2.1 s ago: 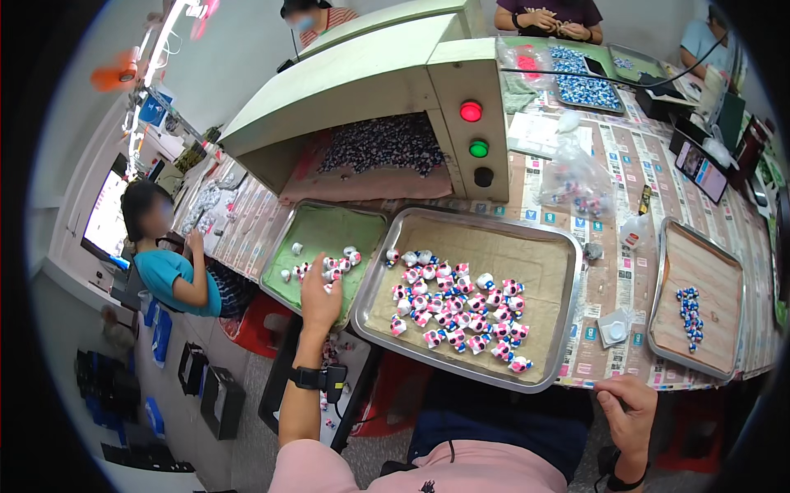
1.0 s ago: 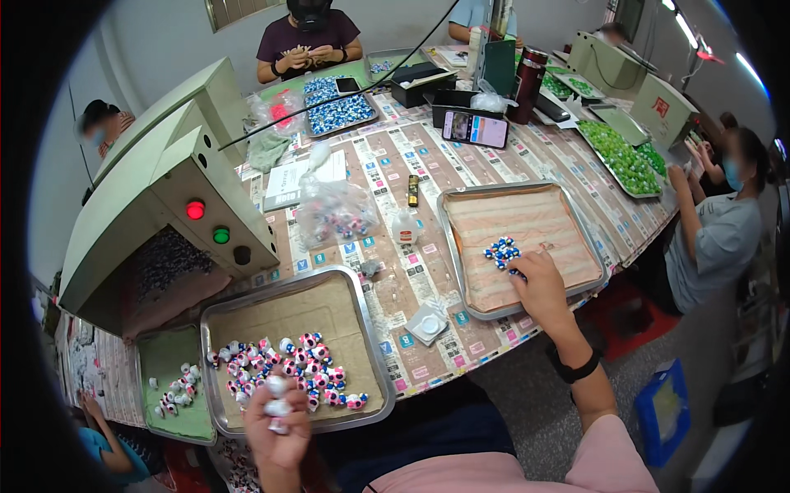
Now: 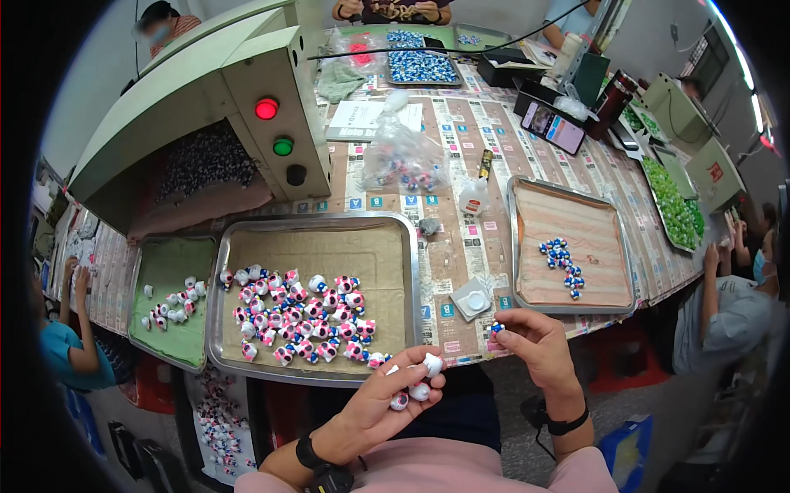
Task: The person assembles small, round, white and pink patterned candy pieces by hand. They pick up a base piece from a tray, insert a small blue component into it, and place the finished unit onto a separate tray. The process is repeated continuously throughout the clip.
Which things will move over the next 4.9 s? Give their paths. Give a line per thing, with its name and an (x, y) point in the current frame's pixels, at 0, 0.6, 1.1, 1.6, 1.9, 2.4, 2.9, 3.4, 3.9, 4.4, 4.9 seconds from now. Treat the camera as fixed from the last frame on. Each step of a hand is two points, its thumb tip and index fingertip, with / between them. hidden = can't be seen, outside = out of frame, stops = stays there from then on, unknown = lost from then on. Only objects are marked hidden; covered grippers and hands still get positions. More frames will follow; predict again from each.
handful of white and pink pieces: (416, 381) (412, 384) (415, 373) (419, 369) (418, 377) (373, 352) (360, 359) (405, 389) (409, 369) stops
small blue component: (496, 328) (482, 300) (470, 341) (458, 361) (452, 370) (393, 337) stops
small blue component: hidden hidden hidden hidden hidden hidden (571, 291) (558, 279) (502, 329) (487, 304) (478, 321)
left hand: (424, 364)/(438, 351) (423, 372)/(435, 360) (427, 367)/(438, 347) (439, 377)/(444, 353) (440, 383)/(442, 362) (385, 348)/(391, 330) (388, 361)/(389, 353) (421, 379)/(431, 368) (429, 376)/(437, 350) (422, 372)/(437, 355) (424, 370)/(439, 350)
right hand: (500, 337)/(493, 319) (488, 305)/(487, 296) (478, 349)/(477, 333) (463, 372)/(462, 357) (459, 379)/(459, 365) (486, 351)/(480, 338) (578, 297)/(579, 283) (560, 282)/(559, 273) (508, 338)/(504, 321) (494, 310)/(490, 298) (485, 328)/(483, 317)

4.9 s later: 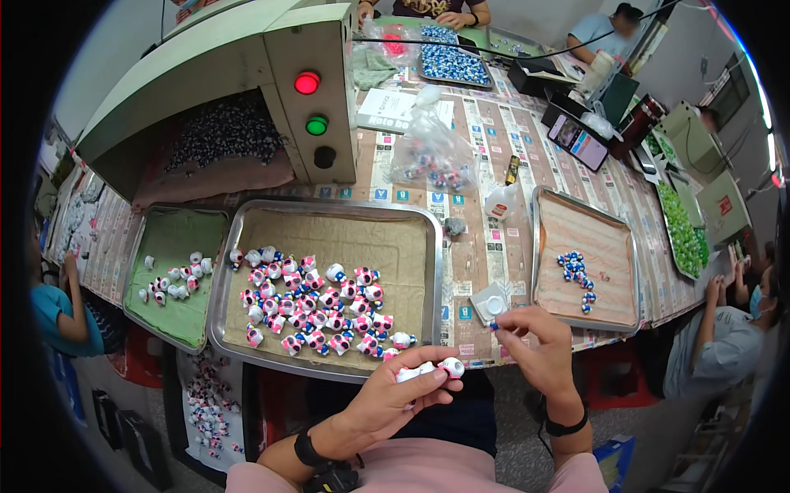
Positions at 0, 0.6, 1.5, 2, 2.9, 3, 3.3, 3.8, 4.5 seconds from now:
handful of white and pink pieces: (428, 371) (433, 375) (361, 327) (409, 374) (414, 380) (414, 380) (426, 381) (439, 373) (441, 374)
small blue component: (495, 325) (470, 376) (414, 305) stops
small blue component: hidden hidden hidden (576, 294) (518, 319) (518, 319) (507, 307) (498, 308) (473, 371)
left hand: (441, 371)/(456, 352) (451, 378)/(460, 359) (393, 319)/(400, 306) (429, 374)/(443, 362) (425, 371)/(446, 351) (424, 373)/(445, 351) (432, 372)/(453, 353) (443, 373)/(457, 355) (447, 377)/(458, 360)
right hand: (503, 333)/(502, 321) (476, 386)/(478, 369) (590, 320)/(592, 307) (576, 300)/(580, 289) (518, 329)/(514, 314) (517, 328)/(515, 312) (513, 315)/(511, 303) (504, 316)/(503, 305) (483, 376)/(481, 358)

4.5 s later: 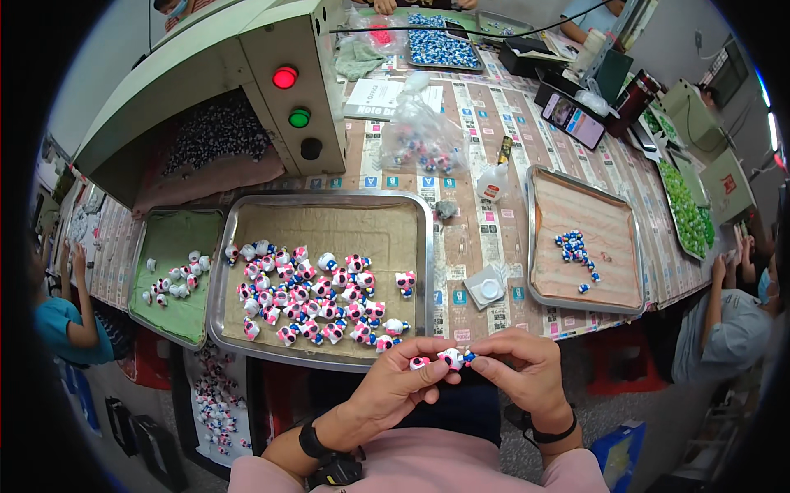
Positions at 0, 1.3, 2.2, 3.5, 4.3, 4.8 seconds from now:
handful of white and pink pieces: (434, 361) hidden (426, 358) (437, 363) (438, 367) (406, 344)
small blue component: (468, 357) hidden (408, 310) (408, 310) (408, 310) hidden
small blue component: (583, 288) (583, 288) (569, 281) (492, 304) (466, 367) hidden
left hand: (441, 364)/(452, 347) (396, 310)/(402, 296) (421, 338)/(446, 332) (440, 365)/(454, 347) (450, 371)/(456, 351) (390, 292)/(392, 277)
right hand: (477, 363)/(474, 344) (519, 346)/(518, 334) (572, 287)/(566, 277) (499, 312)/(497, 298) (469, 375)/(471, 359) (531, 336)/(533, 318)

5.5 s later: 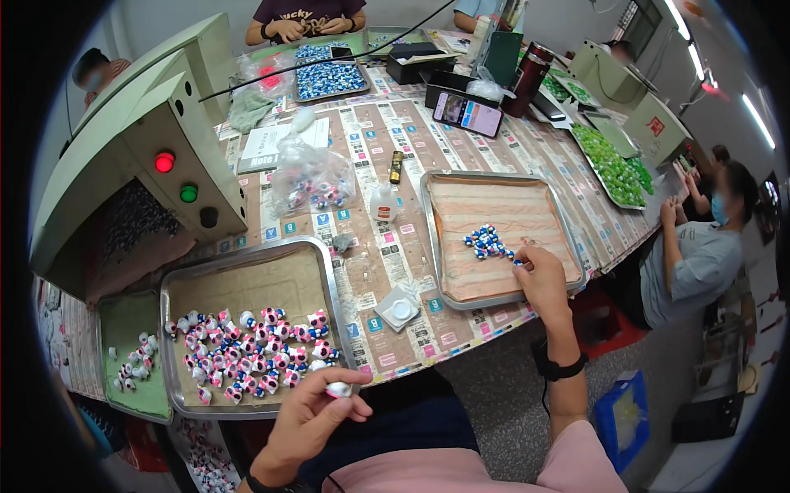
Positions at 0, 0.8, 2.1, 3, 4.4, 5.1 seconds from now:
handful of white and pink pieces: (338, 389) (376, 390) (388, 379) hidden hidden hidden
handful of white and pink pieces: hidden hidden hidden hidden (151, 346) (125, 355)
small blue component: (517, 261) (414, 326) (391, 376) hidden hidden hidden
left hand: (348, 399)/(357, 377) (363, 392)/(381, 371) (380, 386)/(387, 363) (301, 322)/(293, 306) (155, 346)/(151, 335) (113, 347)/(107, 332)
right hand: (521, 270)/(519, 256) (427, 330)/(420, 315) (406, 380)/(400, 366) (417, 367)/(409, 356) (425, 377)/(420, 368) (451, 357)/(446, 348)

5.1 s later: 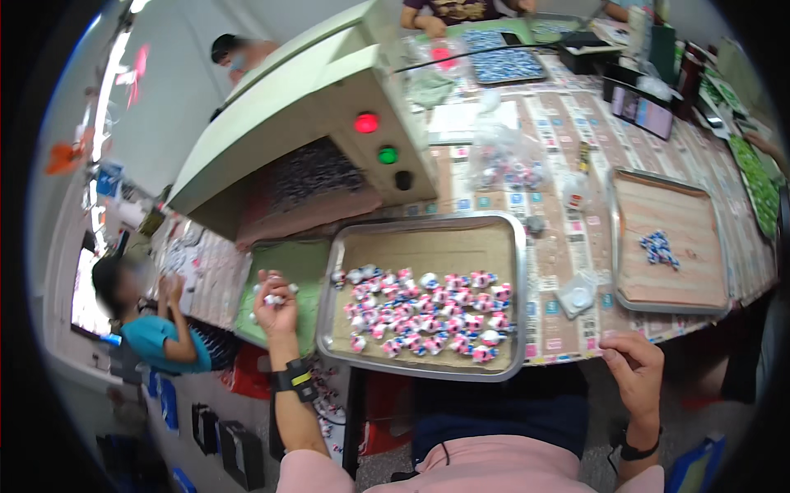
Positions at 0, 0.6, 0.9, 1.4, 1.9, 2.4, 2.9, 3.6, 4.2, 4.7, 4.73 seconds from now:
handful of white and pink pieces: (270, 296) (363, 325) (487, 360) (520, 370) (525, 374) (526, 365) (529, 362) (472, 350) (309, 334) (401, 349) (414, 352)
small blue component: (675, 263) (675, 263) (673, 260) (610, 316) (585, 297) (576, 300) (561, 354) (510, 348) hidden hidden hidden
left hand: (259, 286)/(256, 273) (352, 330)/(353, 284) (478, 343)/(499, 321) (520, 359)/(539, 338) (529, 357)/(549, 346) (533, 359)/(546, 347) (543, 364)/(552, 347) (486, 350)/(494, 336) (321, 328)/(318, 323) (405, 341)/(414, 322) (418, 344)/(428, 326)
right hand: (606, 352)/(605, 342) (681, 278)/(682, 263) (673, 271)/(672, 254) (609, 323)/(609, 307) (592, 306)/(592, 292) (586, 308)/(584, 296) (567, 363)/(565, 344) (569, 373)/(573, 347) (669, 297)/(669, 287) (664, 264)/(666, 254) (663, 263)/(666, 254)

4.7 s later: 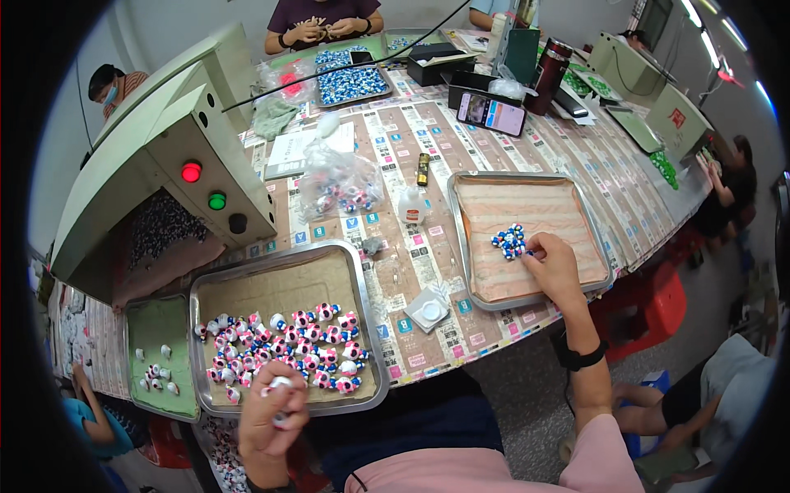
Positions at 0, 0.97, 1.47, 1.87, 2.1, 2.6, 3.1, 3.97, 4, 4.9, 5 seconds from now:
handful of white and pink pieces: (280, 394) (382, 399) (381, 400) (383, 395) (387, 394) (385, 396) (272, 311) (360, 388) (365, 391) (389, 402) (392, 400)
small blue component: (523, 251) (451, 314) (444, 308) (424, 368) (424, 374) (420, 385) (300, 300) stops
small blue component: hidden hidden hidden hidden hidden hidden hidden (521, 262) (520, 264) (437, 308) (436, 307)
left hand: (281, 387)/(287, 367) (392, 389)/(404, 373) (390, 389)/(405, 372) (392, 385)/(406, 366) (397, 388)/(408, 365) (399, 395)/(409, 373) (292, 309)/(290, 297) (343, 361)/(370, 349) (351, 364)/(378, 352) (383, 393)/(392, 382) (388, 394)/(398, 379)
right hand: (529, 257)/(531, 247) (456, 321)/(448, 309) (447, 312)/(444, 304) (429, 373)/(425, 361) (428, 381)/(424, 366) (426, 390)/(421, 377) (470, 333)/(464, 320) (524, 267)/(520, 255) (523, 270)/(519, 258) (444, 311)/(441, 302) (443, 311)/(441, 303)

